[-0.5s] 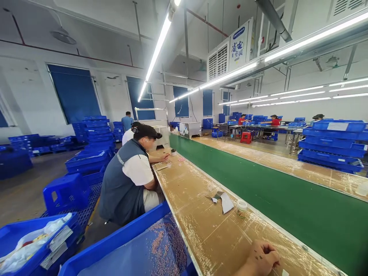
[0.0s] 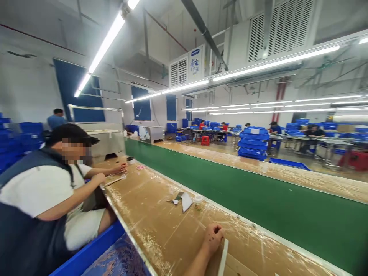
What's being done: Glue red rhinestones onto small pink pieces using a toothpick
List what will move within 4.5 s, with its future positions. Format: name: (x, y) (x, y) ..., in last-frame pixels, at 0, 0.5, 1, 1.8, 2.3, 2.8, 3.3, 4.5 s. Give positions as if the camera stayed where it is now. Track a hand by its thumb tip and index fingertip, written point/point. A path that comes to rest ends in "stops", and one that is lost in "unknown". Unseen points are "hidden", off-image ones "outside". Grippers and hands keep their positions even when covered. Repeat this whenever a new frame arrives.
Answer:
left hand: (227, 225)/(224, 234) (228, 230)/(223, 239) (224, 226)/(222, 233) (223, 225)/(222, 233) (227, 230)/(224, 236) (226, 231)/(225, 238) stops

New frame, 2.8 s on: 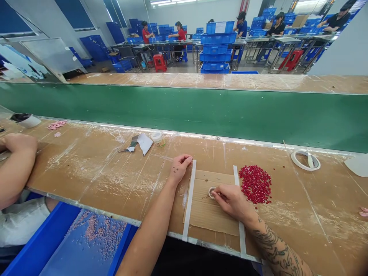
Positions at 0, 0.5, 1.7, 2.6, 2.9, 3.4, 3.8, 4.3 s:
wooden toothpick: (213, 192) (222, 187) (214, 192) hidden hidden hidden (214, 192) (220, 193)
right hand: (214, 191)/(217, 200) (227, 184)/(228, 193) (216, 191)/(218, 199) unknown

